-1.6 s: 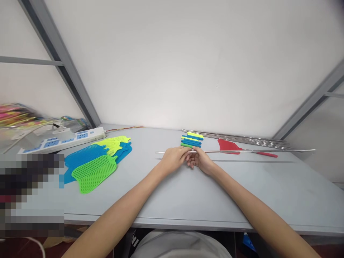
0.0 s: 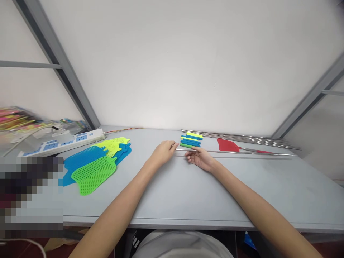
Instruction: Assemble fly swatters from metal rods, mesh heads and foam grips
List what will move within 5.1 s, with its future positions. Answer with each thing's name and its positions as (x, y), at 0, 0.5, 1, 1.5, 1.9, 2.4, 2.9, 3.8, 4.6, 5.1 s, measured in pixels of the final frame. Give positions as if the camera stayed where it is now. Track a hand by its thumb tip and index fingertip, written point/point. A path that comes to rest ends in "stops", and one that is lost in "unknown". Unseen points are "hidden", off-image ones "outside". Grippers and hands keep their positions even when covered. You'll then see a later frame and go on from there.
long thin metal rod: (224, 152) (224, 154) (223, 154) (224, 154) (225, 154) (226, 154) (229, 156) (244, 157) (239, 159) (235, 162)
left hand: (178, 144)/(174, 152) (171, 139)/(167, 148) (162, 136)/(159, 148) (162, 138)/(155, 147) (162, 140)/(153, 146) (162, 139)/(153, 144) (166, 137)/(158, 145) (171, 140)/(163, 148) (169, 137)/(162, 147) (171, 137)/(171, 141)
right hand: (193, 148)/(188, 152) (193, 147)/(188, 151) (193, 147)/(187, 151) (193, 147)/(188, 151) (193, 147)/(188, 151) (193, 146)/(188, 151) (196, 146)/(193, 153) (195, 146)/(194, 156) (195, 146)/(190, 155) (195, 145)/(192, 153)

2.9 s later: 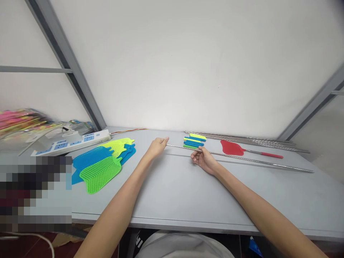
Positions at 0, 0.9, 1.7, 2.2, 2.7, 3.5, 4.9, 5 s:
long thin metal rod: (234, 158) (249, 159) (243, 162) (239, 164) (239, 162) (245, 163) (250, 157) (249, 157)
left hand: (170, 138)/(162, 146) (174, 141)/(167, 149) (172, 139)/(165, 148) (175, 138)/(175, 142) (191, 151)/(189, 151) (189, 152)/(184, 153) (189, 157)/(185, 162) (189, 157)/(185, 162)
right hand: (199, 147)/(197, 154) (199, 147)/(197, 157) (198, 147)/(194, 157) (199, 146)/(195, 154) (196, 148)/(193, 156) (196, 148)/(192, 156) (194, 150)/(193, 164) (194, 150)/(193, 164)

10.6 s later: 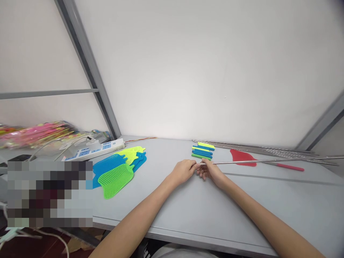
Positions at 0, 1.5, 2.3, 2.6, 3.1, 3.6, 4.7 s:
long thin metal rod: (264, 161) (261, 174) (262, 168) (263, 166) (264, 169) stops
left hand: (198, 165)/(195, 172) (189, 154)/(186, 159) (194, 159)/(188, 166) (196, 162)/(190, 169) (197, 162)/(192, 169) (201, 164)/(199, 174) (198, 161)/(194, 169)

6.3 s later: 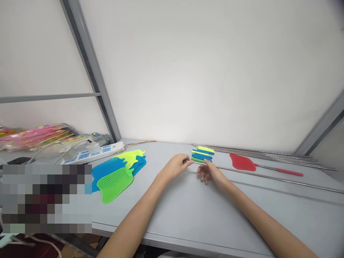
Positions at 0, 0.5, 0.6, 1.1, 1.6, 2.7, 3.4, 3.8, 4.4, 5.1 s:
long thin metal rod: (262, 176) (263, 173) (263, 176) (262, 172) (263, 175) (263, 183) (263, 190) (263, 193) (262, 196) (262, 191)
left hand: (193, 161)/(189, 166) (195, 162)/(190, 169) (194, 162)/(190, 169) (194, 165)/(190, 172) (195, 166)/(192, 173) (196, 164)/(194, 172) (196, 163)/(193, 170) (196, 163)/(193, 169) (195, 161)/(193, 167) (193, 159)/(185, 166)
right hand: (204, 160)/(199, 172) (207, 159)/(199, 172) (207, 159)/(198, 174) (207, 160)/(199, 174) (208, 161)/(199, 175) (204, 162)/(197, 176) (205, 162)/(196, 177) stops

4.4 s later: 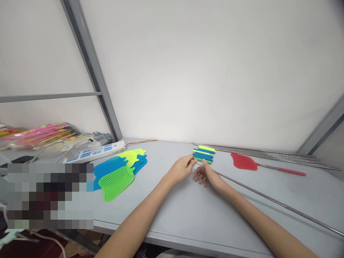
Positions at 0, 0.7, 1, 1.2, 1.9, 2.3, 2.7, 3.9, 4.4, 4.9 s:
long thin metal rod: (263, 196) (263, 190) (264, 191) (264, 191) (264, 192) (264, 190) (265, 190) (265, 189) (265, 192) (265, 181)
left hand: (196, 160)/(194, 166) (193, 158)/(185, 165) (192, 158)/(184, 164) (192, 158)/(185, 166) (195, 160)/(188, 167) (197, 161)/(191, 169) (199, 163)/(197, 174) (200, 163)/(197, 175) (202, 167)/(201, 176) (196, 160)/(195, 167)
right hand: (205, 160)/(195, 177) (203, 162)/(195, 178) (204, 161)/(195, 177) (204, 162)/(195, 178) (205, 163)/(194, 180) (206, 163)/(194, 179) (203, 164)/(192, 179) (203, 163)/(196, 178) (203, 163)/(195, 177) (205, 159)/(198, 167)

